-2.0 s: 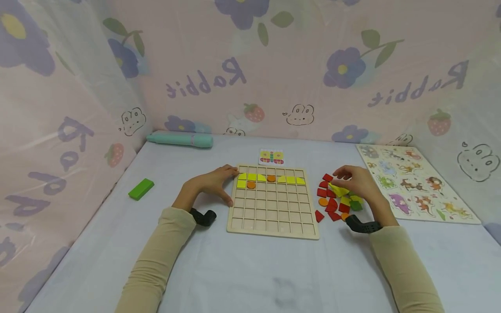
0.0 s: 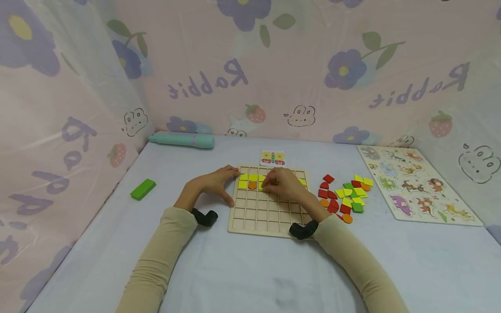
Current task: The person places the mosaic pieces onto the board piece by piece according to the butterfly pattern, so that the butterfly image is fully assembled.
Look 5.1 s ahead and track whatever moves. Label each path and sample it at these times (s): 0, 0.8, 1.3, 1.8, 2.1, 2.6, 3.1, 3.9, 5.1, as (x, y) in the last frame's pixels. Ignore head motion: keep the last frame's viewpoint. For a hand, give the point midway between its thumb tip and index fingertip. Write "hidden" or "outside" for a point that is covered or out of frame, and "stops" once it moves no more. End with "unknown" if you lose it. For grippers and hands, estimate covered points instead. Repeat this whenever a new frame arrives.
green square tile: (348, 186) (348, 186) (348, 186) (347, 186) (335, 176) (282, 183) (272, 186) stops
right hand: (265, 188) (341, 181) (352, 186) (351, 186) (337, 178) (284, 185) (274, 189) (301, 182) (341, 193)

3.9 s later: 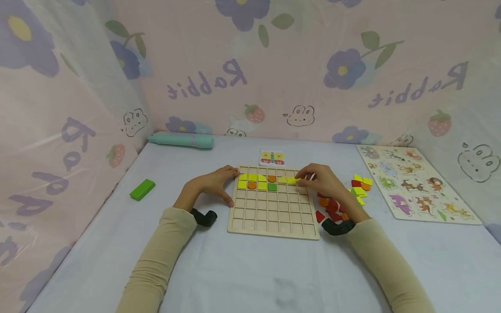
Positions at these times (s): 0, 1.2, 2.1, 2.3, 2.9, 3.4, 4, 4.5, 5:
yellow square tile: hidden (341, 191) (297, 185) (286, 185) stops
right hand: (300, 182) (341, 193) (298, 187) (287, 188) (285, 191) (285, 191) (316, 186) (322, 203) (325, 203)

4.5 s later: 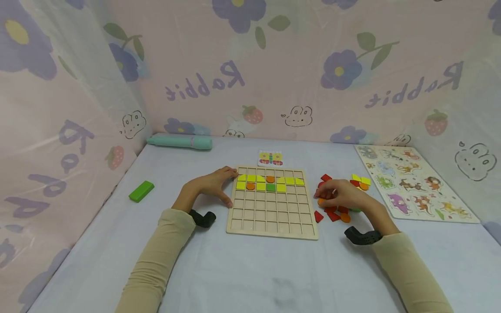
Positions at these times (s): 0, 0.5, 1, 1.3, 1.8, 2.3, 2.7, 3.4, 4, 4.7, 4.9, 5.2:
orange round tile: (322, 203) (322, 200) (300, 190) (292, 188) stops
yellow square tile: (366, 181) (366, 181) (366, 181) (366, 181) (366, 181) (366, 181) (366, 181) (365, 181) (310, 182) (301, 189) stops
right hand: (320, 202) (323, 203) (302, 192) (294, 191) (296, 189) (343, 176) (370, 178) (371, 181) (317, 182) (305, 192) (306, 192) (317, 187)

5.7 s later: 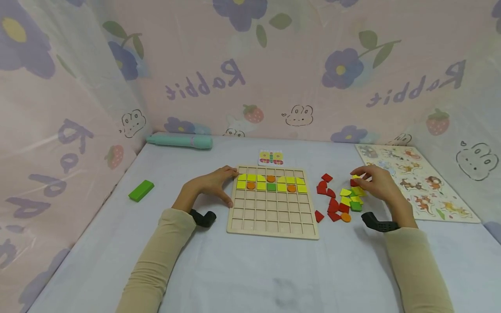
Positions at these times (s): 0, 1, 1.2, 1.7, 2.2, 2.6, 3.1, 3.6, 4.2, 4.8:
yellow quarter-circle tile: (355, 177) (352, 181) (350, 181) (343, 174) (265, 189) (243, 193) stops
right hand: (356, 179) (353, 181) (353, 183) (346, 178) (268, 192) (244, 195) stops

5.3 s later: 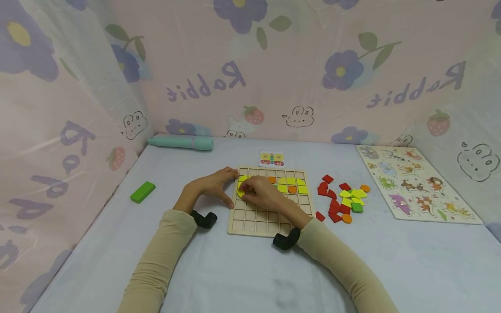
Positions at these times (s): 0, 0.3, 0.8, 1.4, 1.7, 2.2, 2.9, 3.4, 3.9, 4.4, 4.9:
yellow square tile: (356, 192) (356, 192) (356, 192) (357, 192) (357, 192) (354, 189) (266, 193) (252, 196) stops
right hand: (242, 195) (245, 196) (296, 189) (352, 189) (359, 194) (356, 192) (268, 194) (253, 198) (254, 198) (307, 191) (349, 190)

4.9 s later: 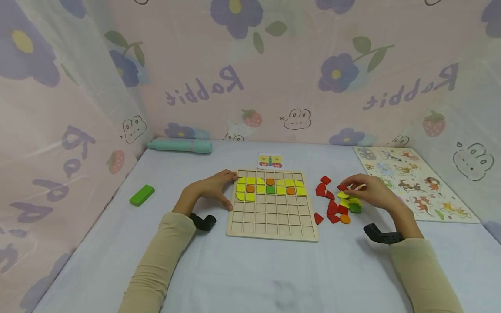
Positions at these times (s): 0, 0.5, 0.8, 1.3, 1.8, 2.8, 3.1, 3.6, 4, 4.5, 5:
yellow square tile: (359, 194) (359, 194) (359, 194) (347, 184) (278, 193) (261, 197) stops
green square tile: (351, 195) (351, 195) (351, 195) (351, 195) (351, 195) (351, 195) (351, 195) (351, 195) (351, 195) (349, 193) (338, 186)
right hand: (346, 190) (360, 196) (361, 195) (347, 185) (279, 195) (262, 201) (268, 196) (332, 184) (356, 190) (350, 194) (340, 187)

